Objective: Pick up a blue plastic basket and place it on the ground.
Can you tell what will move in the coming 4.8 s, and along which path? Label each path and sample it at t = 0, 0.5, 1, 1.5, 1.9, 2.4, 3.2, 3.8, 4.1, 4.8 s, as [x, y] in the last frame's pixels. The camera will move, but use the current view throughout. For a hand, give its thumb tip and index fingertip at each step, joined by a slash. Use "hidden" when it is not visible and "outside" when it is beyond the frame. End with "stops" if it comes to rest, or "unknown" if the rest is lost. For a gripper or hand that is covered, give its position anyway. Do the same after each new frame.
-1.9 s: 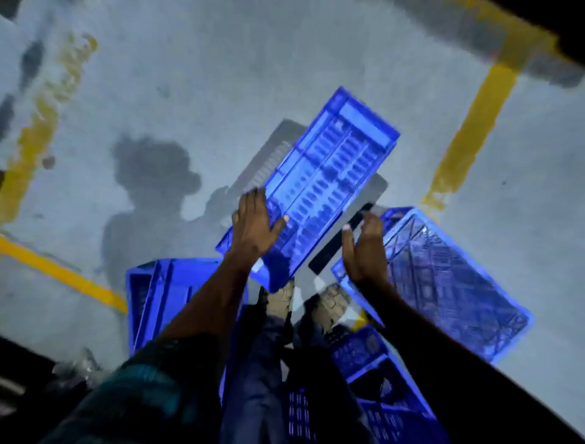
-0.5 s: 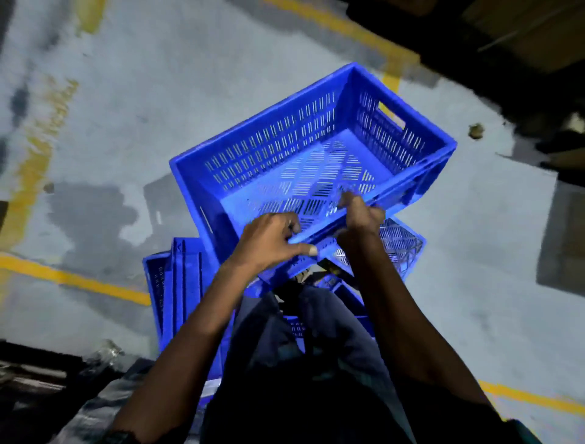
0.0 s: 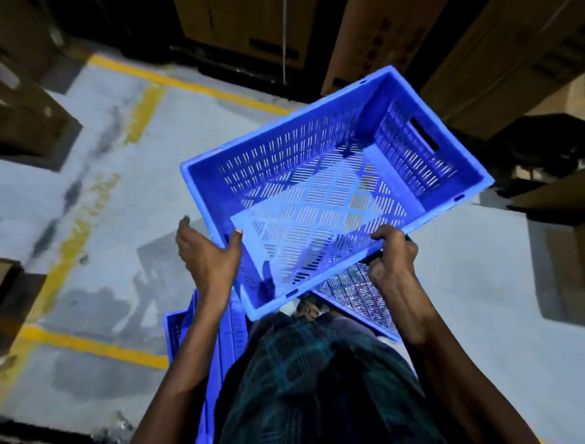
blue plastic basket with lattice bottom: [329, 192] [334, 173] [317, 129] [327, 107] [314, 69] [323, 92] [342, 77] [336, 119] [331, 147] [329, 162]
left hand: [240, 232]/[194, 223] [246, 190]/[247, 205] [308, 124]/[279, 91] [310, 38]/outside outside [258, 6]/[256, 7] [284, 15]/[281, 21] [300, 80]/[295, 82] [304, 115]/[294, 123] [308, 139]/[301, 142]
right hand: [371, 235]/[385, 232] [391, 218]/[398, 217] [409, 184]/[412, 190] [391, 176]/[393, 191] [391, 132]/[391, 148] [412, 99]/[416, 112] [432, 57]/[435, 64] [400, 102]/[406, 106] [382, 136]/[387, 141] [369, 157]/[374, 160]

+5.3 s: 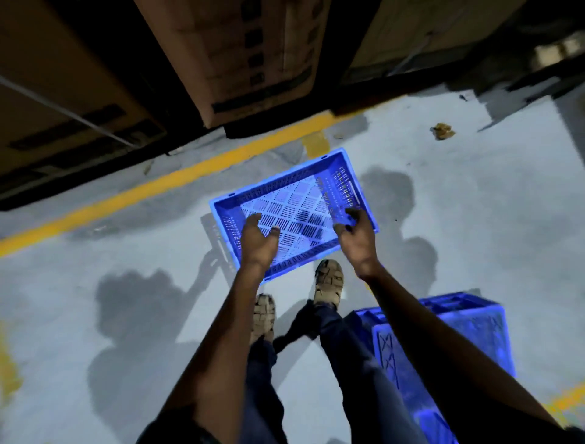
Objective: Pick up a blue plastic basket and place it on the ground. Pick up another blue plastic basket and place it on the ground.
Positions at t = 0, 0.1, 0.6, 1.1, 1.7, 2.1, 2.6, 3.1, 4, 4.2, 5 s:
blue plastic basket with stained lattice bottom: [452, 348] [452, 348] [452, 348] [452, 348] [457, 372] [449, 369] [471, 405] [441, 419] [473, 380] [475, 382] outside
left hand: [277, 229]/[262, 219] [282, 243]/[271, 230] [370, 443]/[368, 405] outside [390, 356]/[380, 331] [392, 347]/[379, 339] [460, 385]/[440, 368] [477, 390]/[440, 361] [447, 372]/[424, 351] [418, 369]/[402, 352] outside
right hand: [333, 226]/[343, 216] [348, 246]/[358, 232] outside outside [411, 425]/[413, 431] [402, 413]/[390, 414] outside outside [447, 412]/[458, 411] [449, 410]/[458, 415] unknown

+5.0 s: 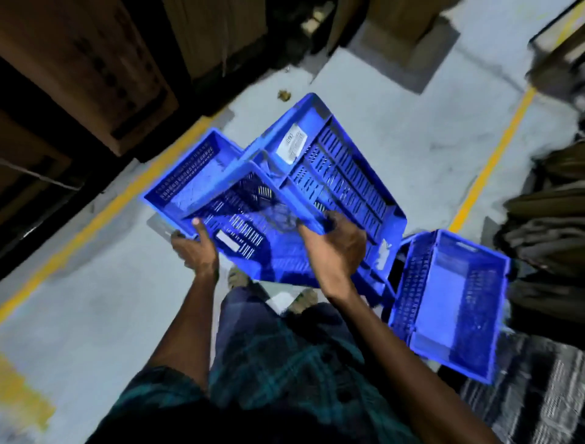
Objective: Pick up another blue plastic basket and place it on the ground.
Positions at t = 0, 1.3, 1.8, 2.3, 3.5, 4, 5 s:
blue plastic basket with stained lattice bottom: [297, 206] [172, 90] [214, 114] [184, 116] [187, 149] [194, 157] [193, 162]
left hand: [195, 221]/[183, 235] [78, 173]/[82, 174] [91, 207]/[107, 212] [78, 202]/[93, 217] [137, 197]/[139, 207] [157, 201]/[158, 208] [173, 205]/[180, 215]
right hand: [300, 214]/[316, 213] [250, 24]/[264, 51] [293, 10]/[306, 37] [252, 27]/[256, 32] [219, 105]/[232, 113] [220, 120]/[230, 122] [253, 145]/[253, 140]

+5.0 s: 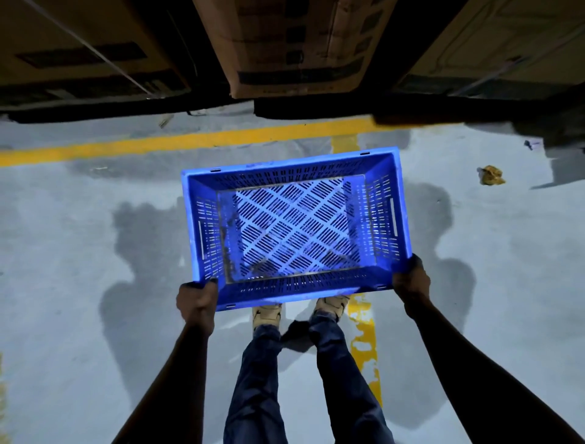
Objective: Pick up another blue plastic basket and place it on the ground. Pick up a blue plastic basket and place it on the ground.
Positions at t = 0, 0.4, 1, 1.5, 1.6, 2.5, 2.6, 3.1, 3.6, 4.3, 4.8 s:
blue plastic basket with stained lattice bottom: [297, 227] [296, 225] [294, 216] [295, 214] [292, 221] [400, 345] stops
left hand: [216, 279]/[215, 290] [211, 276]/[203, 275] [221, 283]/[204, 277] [229, 295]/[200, 283] [237, 299]/[210, 286] outside unknown
right hand: [399, 275]/[405, 260] [397, 288]/[401, 271] [392, 286]/[397, 268] [387, 301]/[401, 284] [380, 320]/[400, 302] outside unknown

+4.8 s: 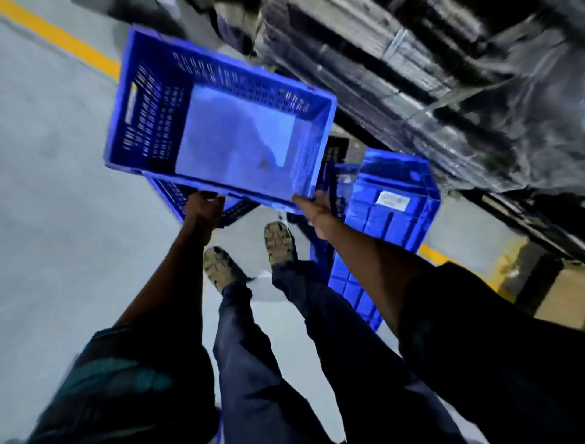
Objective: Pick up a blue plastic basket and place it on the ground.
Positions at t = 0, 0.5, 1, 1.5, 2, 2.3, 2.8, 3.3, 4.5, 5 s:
blue plastic basket with solid bottom: [224, 124] [221, 122] [205, 152] [129, 223] outside outside outside outside outside outside
left hand: [225, 199]/[220, 208] [220, 187]/[220, 199] [163, 192]/[174, 223] [88, 346]/[80, 337] outside outside unknown
right hand: [290, 197]/[307, 195] [298, 199]/[309, 192] [266, 217]/[282, 218] [234, 349]/[265, 343] outside/[78, 365] unknown

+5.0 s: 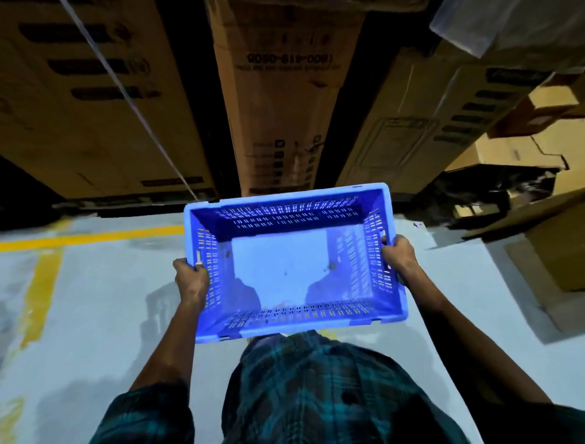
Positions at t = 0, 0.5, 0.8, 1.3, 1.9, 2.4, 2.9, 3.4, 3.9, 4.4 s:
blue plastic basket with solid bottom: [294, 263] [273, 265] [277, 252] [279, 236] [278, 239] [277, 240] [273, 238] [275, 242] [285, 247] [279, 244]
left hand: [198, 265]/[191, 266] [207, 267]/[194, 268] [217, 252]/[203, 256] [222, 246]/[214, 253] [223, 290]/[212, 290] [225, 286]/[212, 289] [229, 284]/[214, 284] [228, 265]/[228, 265] [248, 282]/[244, 284] [248, 281]/[240, 280]
right hand: [381, 247]/[382, 247] [340, 251]/[346, 254] [335, 243]/[340, 247] [337, 244]/[336, 235] [340, 273]/[339, 267] [340, 283]/[353, 272] [304, 289]/[309, 277] [306, 275]/[306, 270] [334, 265]/[336, 264] [350, 269]/[348, 263]

